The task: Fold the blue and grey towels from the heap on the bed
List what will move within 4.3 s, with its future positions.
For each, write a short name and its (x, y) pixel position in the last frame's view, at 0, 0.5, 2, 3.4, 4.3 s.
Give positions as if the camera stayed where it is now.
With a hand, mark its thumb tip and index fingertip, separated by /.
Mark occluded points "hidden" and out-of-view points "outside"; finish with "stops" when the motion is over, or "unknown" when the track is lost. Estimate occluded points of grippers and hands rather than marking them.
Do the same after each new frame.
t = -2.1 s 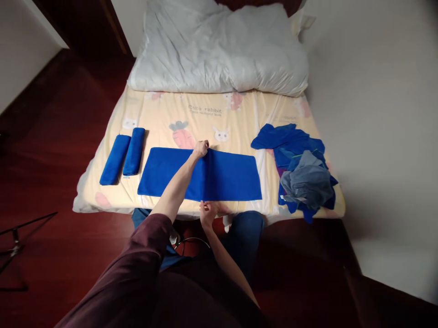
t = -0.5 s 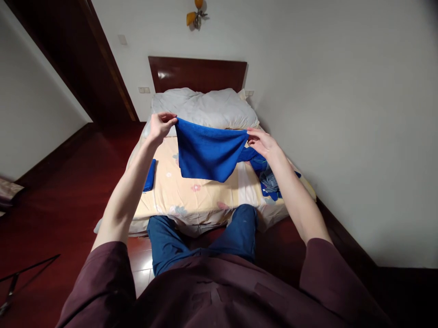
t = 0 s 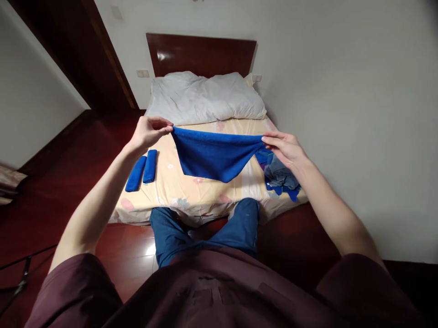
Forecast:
blue towel: (215, 154) (205, 166) (200, 178) (200, 182) (199, 179)
left hand: (176, 129)/(171, 126) (175, 138)/(173, 137) (179, 197)/(176, 195) (181, 162)/(181, 162) (181, 158)/(182, 159)
right hand: (260, 139)/(263, 135) (235, 138)/(238, 137) (221, 195)/(222, 193) unknown

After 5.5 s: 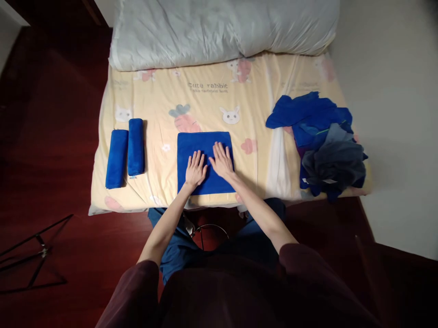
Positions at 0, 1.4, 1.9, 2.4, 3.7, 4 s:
blue towel: (205, 162) (206, 170) (206, 170) (209, 176) (209, 172) (208, 170)
left hand: (205, 165)/(203, 154) (178, 198)/(177, 196) (178, 192)/(176, 187) (184, 204)/(185, 194) (180, 193)/(181, 193) (179, 192)/(180, 192)
right hand: (212, 158)/(215, 146) (235, 191)/(236, 193) (234, 187)/(234, 188) (232, 201)/(232, 193) (235, 191)/(236, 193) unknown

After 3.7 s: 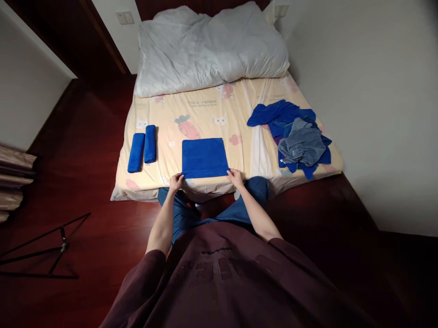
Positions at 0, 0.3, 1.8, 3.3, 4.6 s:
left hand: (183, 175)/(184, 177) (183, 174)/(183, 176) (192, 179)/(193, 169) (186, 187)/(191, 182) (185, 168)/(184, 168)

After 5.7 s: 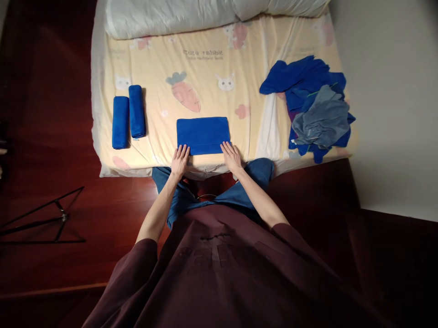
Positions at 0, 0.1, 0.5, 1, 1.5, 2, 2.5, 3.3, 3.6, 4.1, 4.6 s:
blue towel: (203, 136) (203, 135) (203, 135) (204, 146) (204, 143) (204, 144) (204, 143) (204, 152) (204, 152) (204, 148) (203, 149)
left hand: (186, 157)/(190, 147) (186, 157)/(190, 146) (185, 153)/(190, 145) (181, 168)/(188, 158) (181, 153)/(180, 149) (181, 151)/(180, 146) (188, 161)/(192, 148) (182, 166)/(189, 155) (180, 168)/(187, 156) (181, 156)/(180, 149) (179, 149)/(177, 149)
right hand: (226, 154)/(220, 145) (226, 154)/(219, 144) (226, 150)/(218, 142) (230, 161)/(222, 155) (227, 150)/(227, 147) (228, 146)/(228, 140) (224, 157)/(218, 144) (229, 161)/(221, 152) (231, 160)/(222, 152) (229, 153)/(225, 148) (226, 144)/(226, 142)

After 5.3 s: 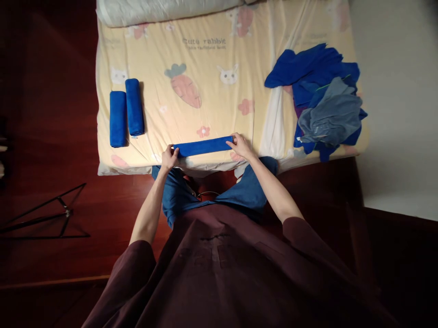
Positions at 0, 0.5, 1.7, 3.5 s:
blue towel: (203, 147) (203, 146) (203, 148) (114, 125)
left hand: (178, 148)/(176, 146) (196, 155)/(193, 142) (183, 148)/(183, 153) (77, 124)/(81, 114)
right hand: (226, 141)/(228, 136) (213, 154)/(208, 141) (224, 149)/(219, 140) (137, 147)/(135, 142)

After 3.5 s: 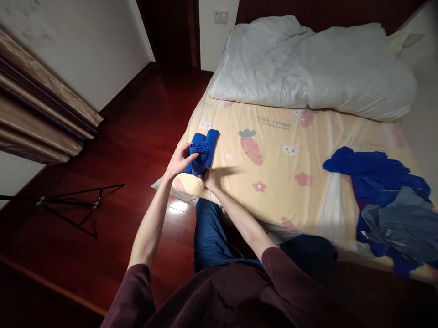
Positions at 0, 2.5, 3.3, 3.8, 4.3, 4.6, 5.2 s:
blue towel: (199, 155) (208, 150) stops
grey towel: (400, 226) hidden (291, 204) (272, 202) (267, 205) (268, 220) (270, 247)
left hand: (200, 154)/(198, 146) (222, 221)/(222, 219) (237, 208)/(238, 210) (222, 217)/(215, 212) (219, 228)/(219, 222) (267, 246)/(277, 241) (244, 239)/(237, 237)

